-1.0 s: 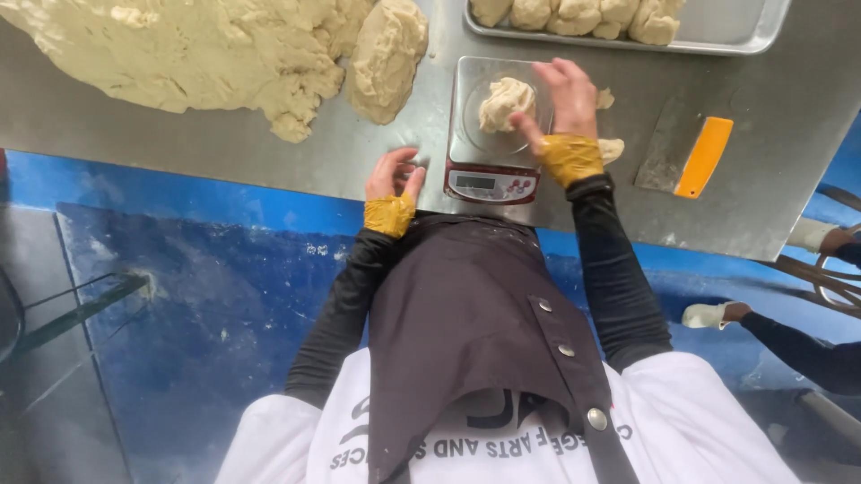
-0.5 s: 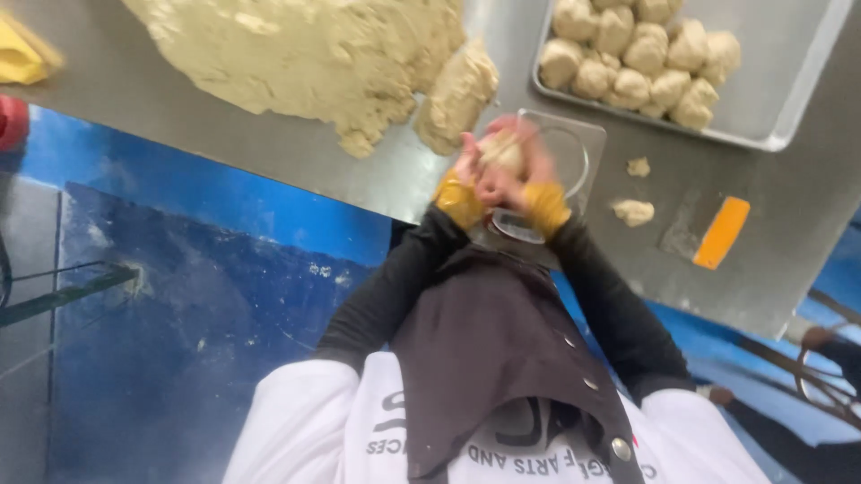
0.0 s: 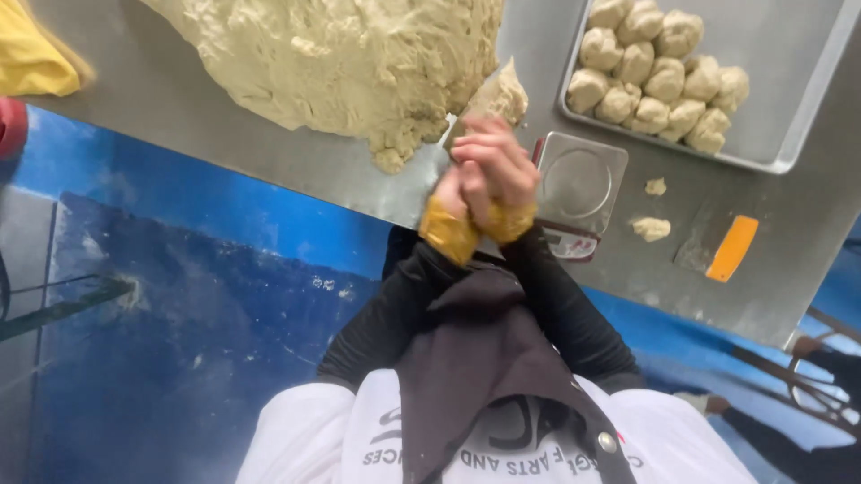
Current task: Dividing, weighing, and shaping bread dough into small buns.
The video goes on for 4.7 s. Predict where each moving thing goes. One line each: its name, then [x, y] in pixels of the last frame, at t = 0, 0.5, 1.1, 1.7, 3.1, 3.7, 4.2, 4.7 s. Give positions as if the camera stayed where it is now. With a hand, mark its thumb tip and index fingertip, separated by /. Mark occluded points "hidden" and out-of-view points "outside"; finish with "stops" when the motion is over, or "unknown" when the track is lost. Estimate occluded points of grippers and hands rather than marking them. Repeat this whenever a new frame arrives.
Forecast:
small dough ball: [480, 168] [541, 212] [705, 50] stops
small dough ball: hidden hidden hidden hidden [582, 183] [653, 172] [653, 172] [627, 178]
dough scraper with orange handle: [718, 245] [718, 245] [718, 245] [691, 241] [672, 155] [715, 262] [763, 254] [763, 254]
left hand: [445, 139]/[500, 132] [540, 155]/[561, 143] [515, 176]/[516, 168] [483, 149]/[463, 112] [563, 207]/[564, 172] [587, 193]/[592, 163] [593, 196]/[599, 169] [621, 162]/[611, 144]
right hand: [464, 185]/[455, 169] [591, 183]/[579, 177] [753, 60]/[757, 58] [691, 237]/[735, 240] [672, 148]/[699, 136] [722, 259]/[755, 258] [666, 198]/[680, 157] [645, 188]/[651, 160]

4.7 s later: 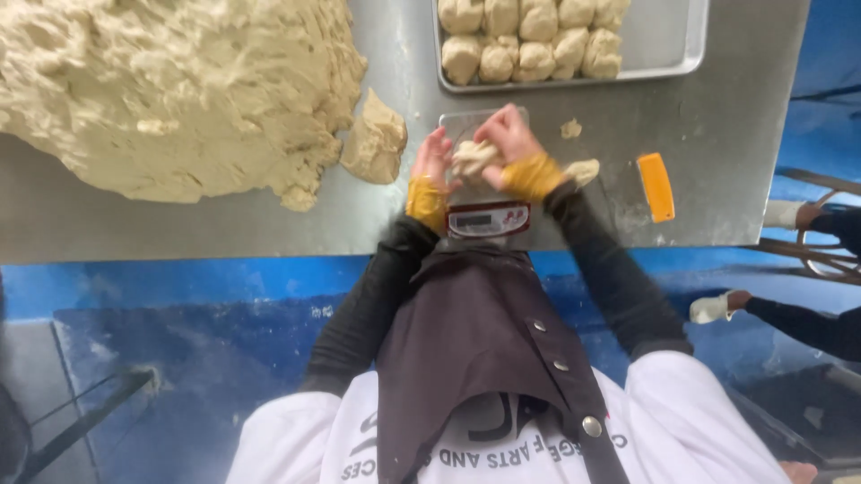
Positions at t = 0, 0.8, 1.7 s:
small dough ball: [474, 159] [526, 173] outside
left hand: [456, 146]/[450, 125] [493, 97]/[535, 86] [351, 182]/[336, 176]
right hand: [483, 168]/[477, 138] [529, 161]/[527, 135] [617, 125]/[655, 101]

